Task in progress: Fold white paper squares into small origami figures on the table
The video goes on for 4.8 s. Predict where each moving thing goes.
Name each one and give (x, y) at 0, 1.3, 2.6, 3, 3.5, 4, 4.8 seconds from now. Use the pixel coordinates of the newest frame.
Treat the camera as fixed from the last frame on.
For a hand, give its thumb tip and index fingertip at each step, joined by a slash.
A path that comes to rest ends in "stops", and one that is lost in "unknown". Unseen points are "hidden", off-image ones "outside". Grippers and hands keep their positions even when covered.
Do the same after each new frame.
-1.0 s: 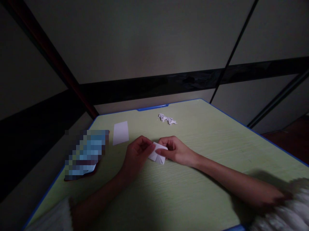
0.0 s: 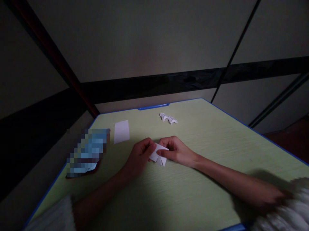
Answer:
partly folded white origami paper: (159, 155) (161, 165) (167, 160) (168, 159) (167, 155) (162, 154) (158, 156)
left hand: (157, 145)/(152, 154) (162, 152)/(152, 161) (164, 159)/(162, 168) (163, 157)/(162, 169) (160, 150)/(161, 162) (160, 149)/(158, 162) (163, 154)/(161, 161)
right hand: (156, 153)/(163, 155) (159, 164)/(158, 166) (166, 160)/(165, 161) (166, 158)/(166, 160) (164, 154)/(163, 156) (159, 153)/(162, 155) (155, 161)/(158, 163)

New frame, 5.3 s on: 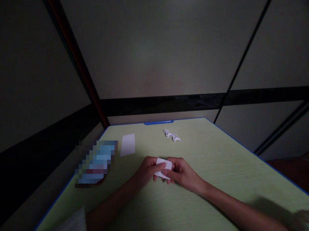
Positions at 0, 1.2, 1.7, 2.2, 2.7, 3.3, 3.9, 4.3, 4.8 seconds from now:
partly folded white origami paper: (163, 169) (163, 169) (162, 167) (162, 166) (161, 163) (160, 166) (161, 163) stops
left hand: (169, 164)/(169, 175) (165, 165)/(160, 170) (164, 163)/(161, 170) (166, 163)/(166, 168) (165, 164)/(165, 165) (164, 166)/(164, 168) (165, 166)/(165, 166) stops
right hand: (160, 173)/(162, 175) (163, 164)/(168, 161) (164, 165)/(167, 160) (165, 163)/(168, 163) (164, 163)/(168, 164) (164, 166)/(166, 168) (165, 163)/(168, 166) (165, 165)/(169, 168) (164, 164)/(168, 168)

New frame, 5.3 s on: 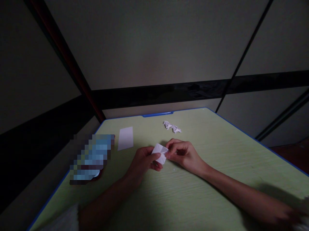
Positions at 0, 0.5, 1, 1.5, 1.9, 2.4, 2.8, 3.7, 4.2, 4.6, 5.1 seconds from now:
left hand: (163, 154)/(164, 154) (165, 158)/(165, 162) (164, 155)/(164, 157) (163, 154)/(165, 156) (165, 158)/(165, 157) (164, 158)/(164, 160) (162, 157)/(163, 159) (163, 155)/(163, 157) (164, 156)/(165, 155) stops
right hand: (165, 157)/(170, 161) (165, 161)/(172, 164) (163, 158)/(169, 153) (162, 156)/(166, 153) (164, 155)/(164, 156) (165, 158)/(164, 159) (166, 159)/(166, 162) (162, 156)/(169, 153) stops

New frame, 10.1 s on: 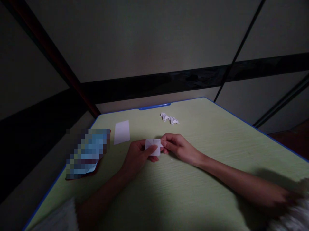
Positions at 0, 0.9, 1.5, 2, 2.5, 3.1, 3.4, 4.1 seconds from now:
partly folded white origami paper: (153, 147) (159, 158) (159, 155) (158, 154) (159, 157) (159, 156) (159, 155) (158, 152)
left hand: (159, 145)/(160, 148) (165, 157)/(163, 161) (163, 152)/(165, 158) (163, 152)/(163, 158) (164, 153)/(163, 158) (164, 150)/(164, 159) (167, 153)/(165, 160) (164, 154)/(163, 155)
right hand: (159, 142)/(163, 148) (164, 157)/(166, 161) (162, 153)/(168, 158) (162, 153)/(167, 153) (164, 153)/(163, 153) (160, 151)/(164, 152) (161, 150)/(164, 151) (161, 148)/(164, 148)

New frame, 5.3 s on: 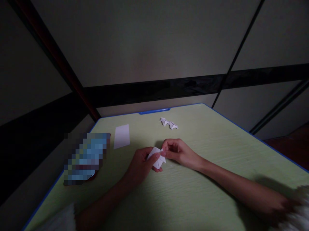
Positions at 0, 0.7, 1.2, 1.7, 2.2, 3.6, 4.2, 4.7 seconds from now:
partly folded white origami paper: (156, 158) (159, 164) (159, 164) (157, 157) (158, 160) (159, 152) stops
left hand: (162, 153)/(162, 160) (166, 160)/(163, 167) (166, 163)/(165, 168) (163, 154)/(163, 161) (165, 158)/(164, 163) (164, 156)/(164, 157) (162, 152)/(162, 155) (161, 152)/(160, 158)
right hand: (159, 154)/(164, 155) (161, 162)/(166, 161) (165, 160)/(168, 162) (160, 160)/(165, 163) (161, 157)/(165, 161) (160, 152)/(165, 150) (161, 149)/(163, 149) (162, 149)/(164, 151)

